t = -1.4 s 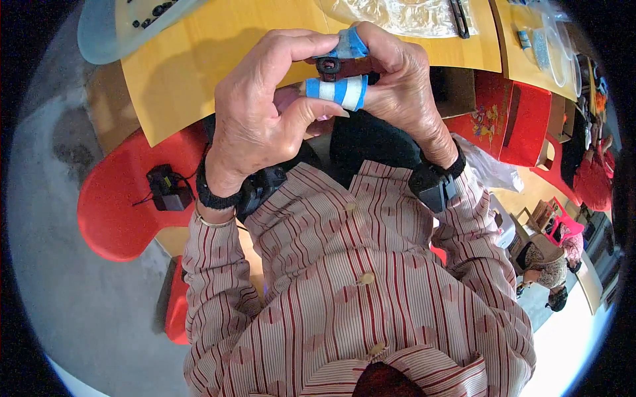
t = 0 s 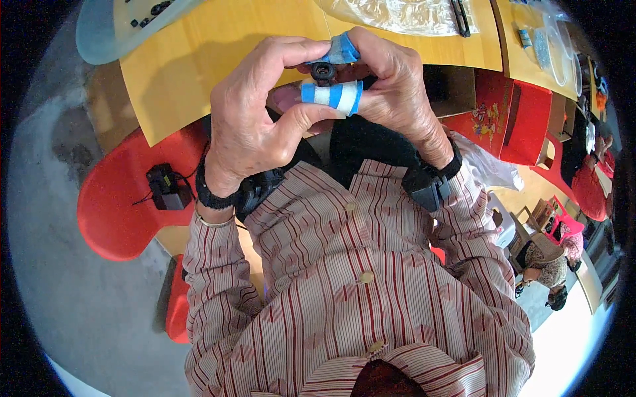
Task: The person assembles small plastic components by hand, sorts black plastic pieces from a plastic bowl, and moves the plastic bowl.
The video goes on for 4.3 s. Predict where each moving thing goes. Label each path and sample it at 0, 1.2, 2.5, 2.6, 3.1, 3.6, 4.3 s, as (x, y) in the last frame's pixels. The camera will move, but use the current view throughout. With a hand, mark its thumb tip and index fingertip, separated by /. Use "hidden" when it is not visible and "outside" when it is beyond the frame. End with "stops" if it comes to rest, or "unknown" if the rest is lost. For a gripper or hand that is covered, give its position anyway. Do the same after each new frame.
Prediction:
left hand: (333, 103)/(324, 45) (335, 105)/(321, 39) (314, 73)/(306, 48) (316, 73)/(306, 47) (311, 77)/(296, 38) (342, 129)/(327, 39) (346, 125)/(326, 44)
right hand: (312, 101)/(330, 63) (310, 97)/(332, 59) (325, 95)/(324, 64) (326, 97)/(326, 64) (312, 102)/(319, 65) (311, 103)/(319, 66) (316, 107)/(321, 66)

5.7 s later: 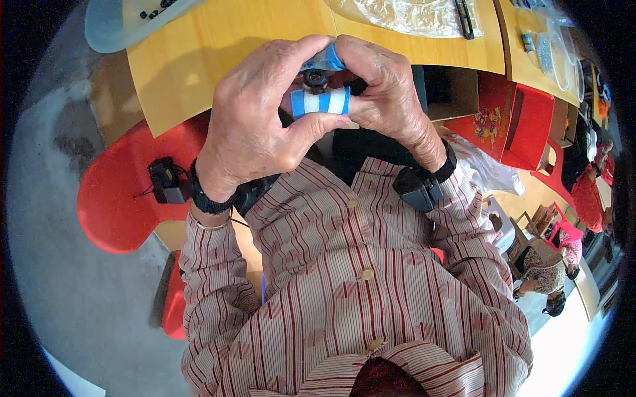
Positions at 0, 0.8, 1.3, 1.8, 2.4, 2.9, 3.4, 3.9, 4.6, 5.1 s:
small black plastic wheel component: (315, 78) (315, 83) (417, 68) hidden hidden hidden hidden hidden hidden hidden
left hand: (341, 120)/(331, 43) (337, 116)/(318, 51) (310, 95)/(295, 38) (295, 18)/outside outside outside outside outside outside outside
right hand: (312, 113)/(322, 67) (313, 111)/(312, 69) (398, 82)/(400, 51) (466, 111)/(471, 97) (459, 79)/(461, 64) (388, 18)/outside (387, 25)/(382, 4) (387, 26)/(381, 3) (387, 24)/(377, 1) (384, 23)/(374, 2)

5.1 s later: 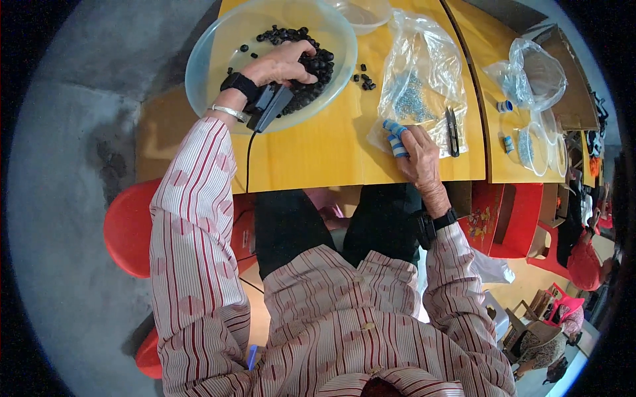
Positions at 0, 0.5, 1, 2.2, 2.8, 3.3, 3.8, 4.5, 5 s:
handful of black plastic pieces: hidden hidden hidden hidden (319, 60) (323, 64) (322, 70) (320, 73) (309, 61)
left hand: (311, 81)/(310, 56) (280, 62)/(285, 48) (288, 85)/(297, 50) (307, 80)/(324, 54) (316, 72)/(330, 52) (320, 73)/(331, 58) (335, 56)/(337, 62) (341, 55)/(334, 68) (315, 45)/(319, 53)
right hand: (397, 143)/(392, 126) (397, 143)/(391, 127) (397, 147)/(391, 127) (396, 145)/(391, 127) (386, 135)/(384, 108) (346, 115)/(348, 93) (345, 113)/(341, 87) stops

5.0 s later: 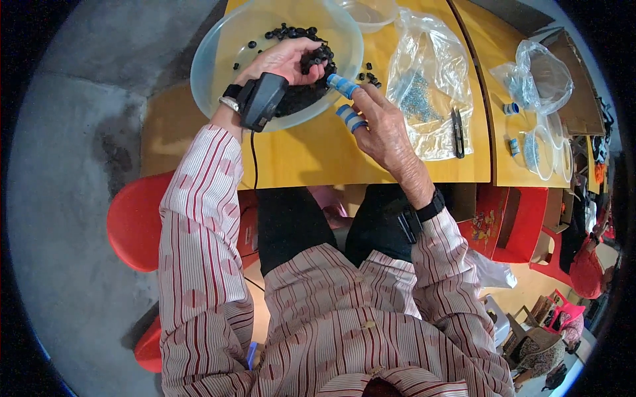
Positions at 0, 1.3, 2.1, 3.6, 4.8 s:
large translucent bluish bowl: (276, 62) (276, 62) (276, 62) (276, 62) (254, 61)
handful of black plastic pieces: (315, 60) (367, 125) (361, 83) (357, 99) (357, 99)
left hand: (321, 44)/(326, 53) (376, 115)/(375, 118) (354, 95)/(358, 84) (304, 152)/(301, 139) (238, 118)/(221, 101)
right hand: (348, 115)/(343, 85) (398, 157)/(398, 134) (424, 200)/(426, 181) (372, 39)/(370, 31) (380, 50)/(376, 46)

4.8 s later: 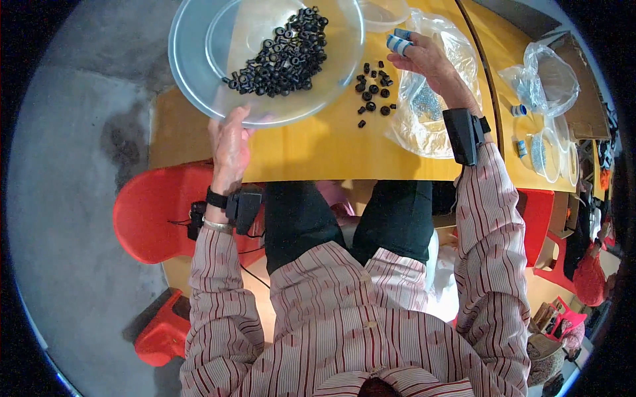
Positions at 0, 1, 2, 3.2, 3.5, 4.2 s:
large translucent bluish bowl: (266, 50) (287, 58) (281, 49) stops
small clear plastic bowl: (383, 13) (376, 22) (380, 34) (447, 106) (450, 106) (466, 234)
small clear plastic bowl: hidden hidden (369, 41) (431, 103) (436, 100) outside
left hand: (248, 108)/(229, 90) (243, 103)/(260, 105) (327, 58)/(334, 51) (423, 104)/(427, 75) (427, 101)/(427, 71) outside
right hand: (399, 44)/(393, 40) (390, 21)/(384, 23) (422, 65)/(400, 58) (457, 117)/(441, 110) (467, 121)/(453, 115) (480, 239)/(473, 228)

